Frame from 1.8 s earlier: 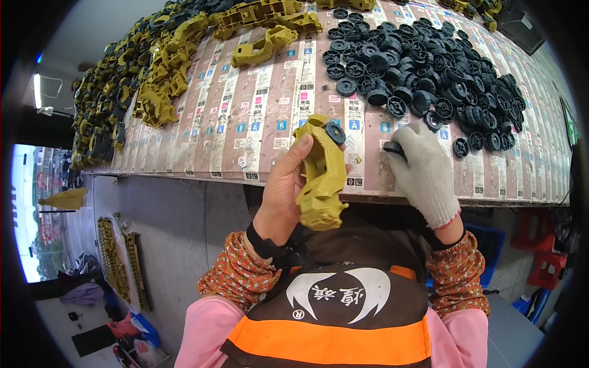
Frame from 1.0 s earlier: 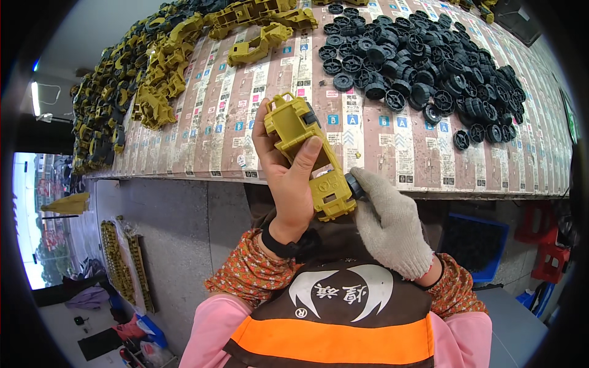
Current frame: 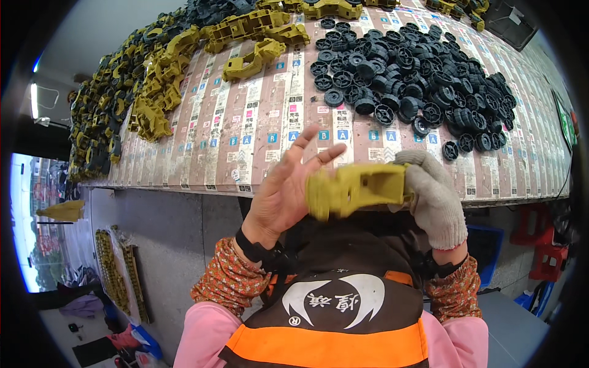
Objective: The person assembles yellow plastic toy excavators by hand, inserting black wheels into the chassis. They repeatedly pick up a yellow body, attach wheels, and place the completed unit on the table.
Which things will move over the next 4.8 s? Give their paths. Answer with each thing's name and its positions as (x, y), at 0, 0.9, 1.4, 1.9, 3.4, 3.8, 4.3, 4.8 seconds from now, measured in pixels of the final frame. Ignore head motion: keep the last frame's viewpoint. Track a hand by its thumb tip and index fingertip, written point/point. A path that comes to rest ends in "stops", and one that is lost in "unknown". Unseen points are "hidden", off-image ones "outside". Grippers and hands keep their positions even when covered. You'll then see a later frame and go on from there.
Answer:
yellow toy chassis: (361, 189) (311, 182) (335, 191) (348, 194) (305, 171) (315, 174) (303, 74) outside
black toy wheel: hidden (383, 127) (363, 148) (373, 172) (306, 126) hidden hidden hidden
left hand: (300, 161)/(321, 128) (298, 149)/(311, 141) (348, 175)/(322, 130) (364, 198)/(339, 140) (317, 154)/(272, 116) (340, 181)/(267, 128) (293, 94)/(246, 67) (246, 70)/(235, 47)
right hand: (406, 169)/(396, 161) (382, 134)/(383, 123) (365, 159)/(364, 134) (375, 186)/(370, 161) (352, 208)/(348, 184) (352, 223)/(344, 185) (312, 128)/(328, 90) outside

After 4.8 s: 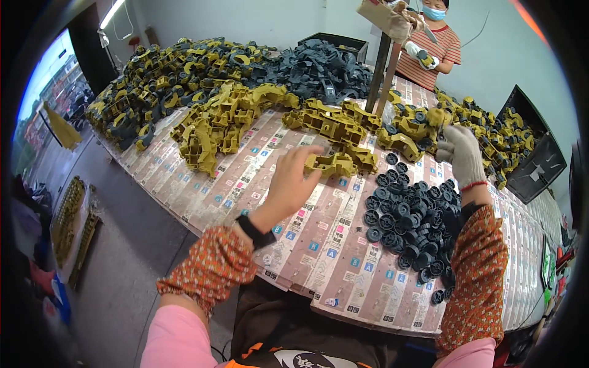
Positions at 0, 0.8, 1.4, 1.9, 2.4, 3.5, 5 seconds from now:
yellow toy chassis: (324, 123) (319, 151) (323, 203) (336, 285) (348, 306) (352, 312) (342, 290)
black toy wheel: hidden hidden (412, 276) (400, 294) (382, 288) hidden (362, 263)
black toy wheel: (437, 297) (437, 297) (437, 297) (437, 297) (437, 297) (437, 297) (413, 298)
left hand: (317, 173)/(319, 148) (315, 177)/(311, 157) (333, 190)/(343, 187) (344, 269)/(354, 257) (359, 297)/(359, 280) (352, 318)/(355, 292) (352, 283)/(354, 270)
right hand: (445, 127)/(445, 127) (450, 261)/(449, 253) (417, 275)/(417, 268) (399, 299)/(404, 285) (387, 297)/(387, 274) (375, 321)/(386, 302) (409, 302)/(418, 297)

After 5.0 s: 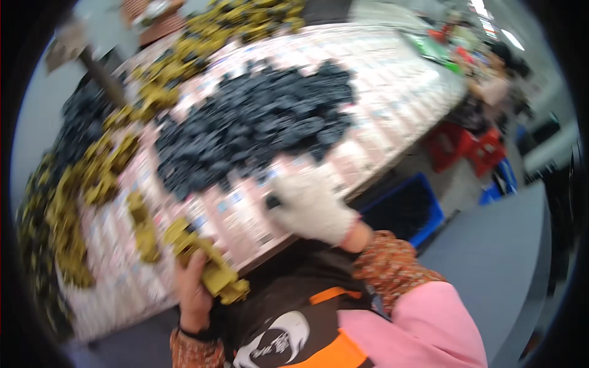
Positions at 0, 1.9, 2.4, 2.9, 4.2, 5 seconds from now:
yellow toy chassis: (206, 261) (216, 261) (224, 258) (233, 247) (223, 251) (242, 258)
black toy wheel: hidden hidden hidden hidden (284, 148) (250, 223)
left hand: (198, 252)/(197, 237) (223, 270)/(186, 237) (238, 257)/(207, 223) (193, 264)/(201, 217) (211, 232)/(214, 218) (249, 248)/(217, 219)
right hand: (277, 206)/(280, 194) (263, 281)/(236, 260) (252, 244)/(231, 220) (269, 233)/(269, 222) (289, 159)/(281, 133) (260, 236)/(245, 212)

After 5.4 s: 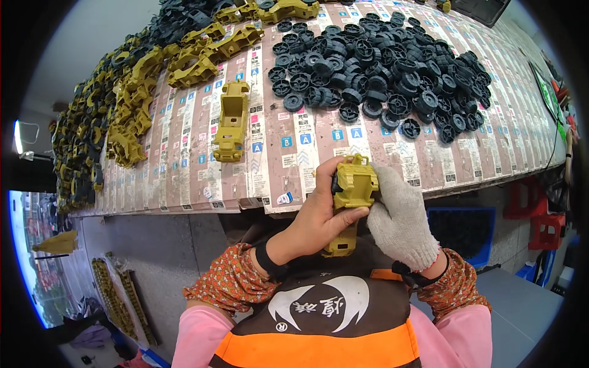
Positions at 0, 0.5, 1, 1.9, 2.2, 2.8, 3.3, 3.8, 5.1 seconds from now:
yellow toy chassis: (350, 202) (333, 195) (309, 178) (289, 174) (320, 157) (314, 227) (312, 182) (304, 196) outside
black toy wheel: (359, 165) (353, 164) (318, 140) (288, 136) hidden hidden hidden hidden hidden
black toy wheel: hidden (427, 103) (401, 141) (336, 199) hidden hidden hidden hidden hidden
black toy wheel: hidden hidden hidden (387, 128) (387, 128) (387, 128) (387, 128) (387, 141) (386, 156)
left hand: (364, 212)/(344, 158) (346, 182)/(330, 143) (303, 149)/(301, 138) (289, 159)/(253, 132) (332, 170)/(283, 127) (339, 217)/(338, 157) (300, 160)/(296, 137) (293, 162)/(298, 144) outside
right hand: (375, 204)/(372, 166) (423, 124)/(424, 117) (406, 144)/(406, 125) (345, 215)/(337, 189) (357, 217)/(342, 191) (344, 208)/(325, 171) (376, 184)/(375, 172) (387, 144)/(391, 129) (389, 167)/(384, 145)

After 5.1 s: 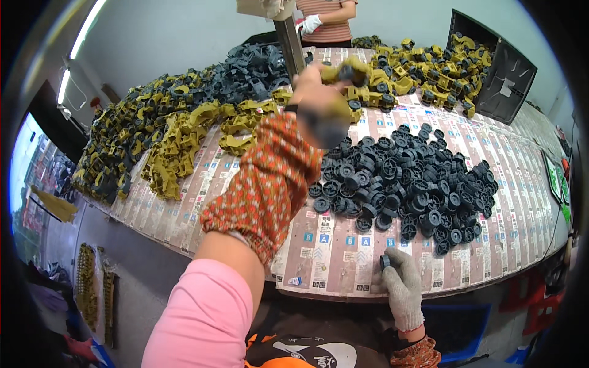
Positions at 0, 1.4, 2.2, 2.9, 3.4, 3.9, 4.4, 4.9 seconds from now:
yellow toy chassis: hidden (318, 271) (337, 288) (323, 271) (315, 260) (317, 261) (338, 271) (355, 270)
black toy wheel: (385, 263) (355, 255) (348, 251) (342, 248) (326, 232) (330, 243) hidden hidden
black toy wheel: hidden hidden hidden (408, 240) (343, 286) (341, 291) hidden hidden
left hand: (319, 67)/(320, 69) (321, 258)/(332, 250) (346, 292)/(339, 262) (330, 261)/(333, 250) (324, 252)/(323, 240) (335, 267)/(319, 242) (351, 281)/(338, 249) (316, 273)/(331, 230)
right hand: (386, 271)/(387, 252) (360, 263)/(361, 238) (359, 291)/(361, 262) (412, 240)/(414, 231) (342, 296)/(346, 277) (342, 306)/(345, 285) (360, 299)/(354, 279) (380, 278)/(381, 266)

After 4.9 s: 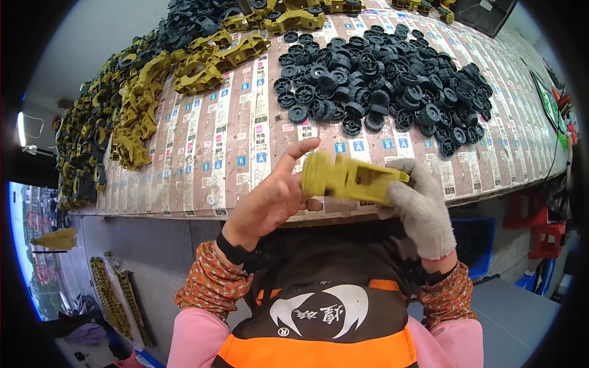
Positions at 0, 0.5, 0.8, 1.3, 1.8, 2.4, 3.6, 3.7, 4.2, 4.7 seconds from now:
yellow toy chassis: (354, 179) (300, 180) (302, 188) (314, 200) (331, 210) (337, 206) (294, 179) (295, 177) (304, 175) (312, 136)
black toy wheel: hidden (381, 109) (392, 150) (388, 168) (360, 174) hidden (294, 132) (296, 132) hidden hidden
black toy wheel: hidden hidden (373, 124) (373, 124) (373, 124) (373, 124) (333, 203) (335, 199) hidden hidden
left hand: (306, 191)/(316, 139) (297, 160)/(300, 141) (301, 168)/(306, 152) (314, 173)/(316, 156) (345, 198)/(323, 153) (355, 212)/(330, 152) (285, 152)/(285, 137) (290, 153)/(281, 133) (317, 162)/(266, 121) (283, 109)/(293, 97)
right hand: (386, 187)/(383, 173) (388, 113)/(385, 101) (397, 144)/(395, 138) (388, 177)/(384, 152) (366, 180)/(359, 159) (370, 202)/(360, 173) (343, 207)/(329, 192) (347, 203)/(332, 190) (347, 225)/(341, 180) (320, 192)/(331, 146)

